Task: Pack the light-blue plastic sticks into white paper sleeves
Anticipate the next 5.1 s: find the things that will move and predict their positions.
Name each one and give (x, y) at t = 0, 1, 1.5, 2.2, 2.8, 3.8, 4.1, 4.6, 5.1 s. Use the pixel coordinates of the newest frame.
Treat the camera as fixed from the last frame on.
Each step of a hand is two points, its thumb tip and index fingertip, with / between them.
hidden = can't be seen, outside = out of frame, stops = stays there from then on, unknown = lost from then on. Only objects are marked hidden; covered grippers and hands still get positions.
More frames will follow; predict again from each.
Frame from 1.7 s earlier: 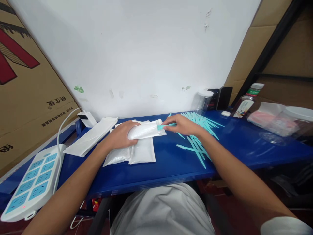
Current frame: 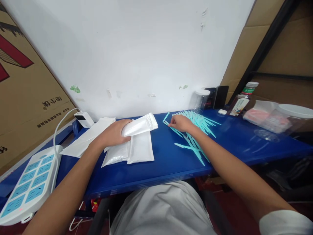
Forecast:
white paper sleeve: (138, 126) (143, 132) (135, 113) (129, 110) (138, 125) (109, 111) (125, 110) (137, 127) (143, 131)
light-blue plastic stick: (171, 126) (160, 129) (149, 109) hidden hidden hidden hidden hidden hidden
light-blue plastic stick: hidden hidden hidden (174, 121) (167, 125) hidden hidden hidden hidden
light-blue plastic stick: hidden hidden hidden hidden hidden hidden hidden (170, 113) (159, 129)
left hand: (131, 137)/(134, 122) (135, 140)/(139, 127) (133, 124)/(130, 117) (126, 125)/(124, 111) (131, 136)/(134, 122) (117, 113)/(113, 109) (127, 122)/(123, 110) (127, 137)/(133, 125) (135, 139)/(139, 125)
right hand: (170, 125)/(174, 127) (158, 131)/(159, 133) (172, 105)/(165, 106) (177, 124)/(180, 125) (167, 125)/(172, 128) (178, 120)/(183, 121) (179, 124)/(183, 122) (173, 117)/(177, 120) (157, 129)/(161, 135)

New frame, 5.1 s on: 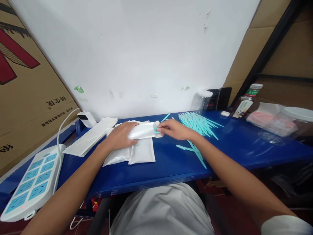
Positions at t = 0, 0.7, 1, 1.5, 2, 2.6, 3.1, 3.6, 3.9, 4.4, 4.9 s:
white paper sleeve: (144, 131) (147, 128) (144, 121) (129, 111) (138, 127) (139, 126) (143, 129) (112, 110) (142, 117) (146, 116) (142, 139)
light-blue plastic stick: (160, 129) (161, 129) (158, 121) hidden hidden hidden hidden hidden hidden hidden hidden
light-blue plastic stick: hidden hidden hidden (173, 123) (170, 121) (173, 117) (157, 129) hidden hidden hidden hidden
left hand: (136, 140)/(140, 126) (138, 138)/(143, 124) (136, 131)/(136, 119) (131, 123)/(127, 113) (129, 137)/(135, 125) (131, 137)/(136, 124) (136, 138)/(140, 125) (122, 114)/(118, 105) (146, 128)/(137, 111) (137, 115)/(135, 111) (117, 118)/(111, 115)
right hand: (158, 130)/(162, 136) (161, 123)/(157, 125) (175, 108)/(169, 113) (174, 126)/(180, 127) (173, 123)/(176, 127) (174, 116)/(175, 117) (150, 130)/(147, 129) (161, 115)/(159, 119) (142, 143)/(144, 136) (152, 121)/(152, 126) (148, 134)/(149, 136)

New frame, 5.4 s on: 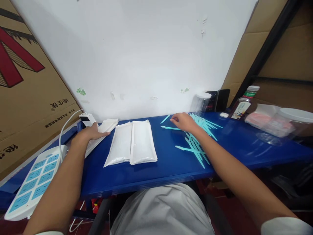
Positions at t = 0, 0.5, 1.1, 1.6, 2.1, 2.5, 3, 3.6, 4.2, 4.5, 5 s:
white paper sleeve: (99, 135) (100, 136) (132, 122) (140, 126) (142, 127) (147, 127) (143, 122) (139, 118) (146, 125) (148, 128) (149, 129)
light-blue plastic stick: (172, 128) (170, 126) (174, 124) (160, 126) (159, 126) hidden hidden hidden hidden hidden hidden
light-blue plastic stick: hidden hidden hidden hidden hidden hidden hidden (178, 112) (164, 123) (163, 127) hidden
left hand: (111, 133)/(95, 124) (111, 133)/(94, 128) (129, 131)/(130, 114) (136, 135)/(138, 119) (136, 136)/(141, 121) (141, 137)/(146, 122) unknown
right hand: (171, 120)/(172, 122) (172, 126)/(174, 128) (176, 127)/(181, 130) (162, 127)/(166, 128) (161, 128)/(160, 130) (154, 124)/(153, 124) (181, 122)/(188, 123) (177, 114)/(177, 117) (161, 125)/(158, 124) (162, 128)/(160, 128) (163, 131)/(163, 123)

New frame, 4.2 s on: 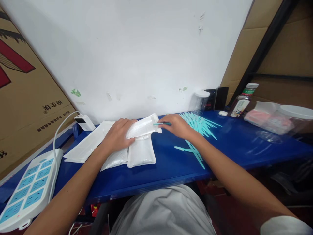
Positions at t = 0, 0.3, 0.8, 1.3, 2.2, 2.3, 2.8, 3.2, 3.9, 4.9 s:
white paper sleeve: (142, 127) (145, 130) (146, 130) (145, 130) (125, 110) (125, 109) (133, 112) (143, 123) (145, 127) (148, 128)
left hand: (133, 136)/(138, 122) (136, 139)/(142, 124) (136, 140)/(142, 125) (137, 140)/(142, 125) (130, 123)/(122, 113) (127, 123)/(120, 111) (127, 126)/(124, 113) (134, 133)/(134, 120) (137, 137)/(138, 124) (138, 138)/(142, 124)
right hand: (159, 125)/(156, 125) (160, 129)/(158, 129) (161, 131)/(161, 123) (157, 123)/(155, 123) (171, 119)/(175, 121) (171, 124)/(177, 125) (175, 127)/(178, 126) (177, 128)/(181, 127) (174, 124)/(178, 127) (158, 121)/(160, 129)

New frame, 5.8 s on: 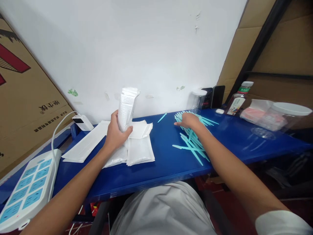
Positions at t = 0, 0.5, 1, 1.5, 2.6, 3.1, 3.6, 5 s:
white paper sleeve: (126, 110) (139, 128) (139, 128) (139, 127) (142, 129) (140, 126) (113, 112) (140, 128)
light-blue plastic stick: hidden hidden (174, 124) (170, 122) (159, 127) hidden hidden hidden
left hand: (131, 126)/(121, 110) (128, 137)/(135, 123) (130, 137)/(135, 123) (130, 137)/(135, 123) (135, 138)/(137, 125) (135, 134)/(138, 123) (123, 119)/(117, 112) (130, 139)/(133, 124)
right hand: (176, 124)/(183, 122) (176, 117)/(180, 122) (174, 126)/(179, 128) (170, 123)/(173, 125) (159, 128)/(162, 131) (151, 121)/(150, 124) (179, 119)/(184, 118) (179, 133)/(185, 130)

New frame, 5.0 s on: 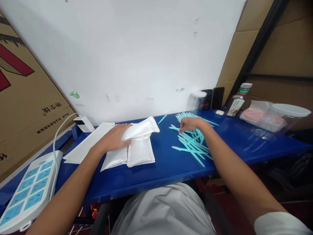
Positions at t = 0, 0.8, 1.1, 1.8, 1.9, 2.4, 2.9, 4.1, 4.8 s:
white paper sleeve: (140, 129) (143, 132) (142, 130) (115, 115) (126, 113) (130, 114) (142, 130) (143, 130) (137, 118)
light-blue plastic stick: (178, 129) (162, 127) (157, 126) hidden hidden hidden hidden hidden hidden
light-blue plastic stick: hidden hidden hidden hidden hidden hidden hidden (162, 122) (155, 112)
left hand: (130, 141)/(133, 125) (134, 141)/(138, 128) (134, 139)/(138, 126) (124, 124)/(118, 113) (130, 128)/(124, 116) (125, 130)/(126, 117) (132, 139)/(137, 126) (134, 139)/(137, 126) (132, 129)/(130, 121)
right hand: (178, 134)/(184, 132) (156, 128)/(157, 129) (153, 122)/(153, 126) (179, 115)/(182, 117) (180, 123)/(185, 122) (181, 125)/(185, 123) (179, 124)/(184, 124) (164, 123)/(164, 126) (173, 103)/(167, 106)

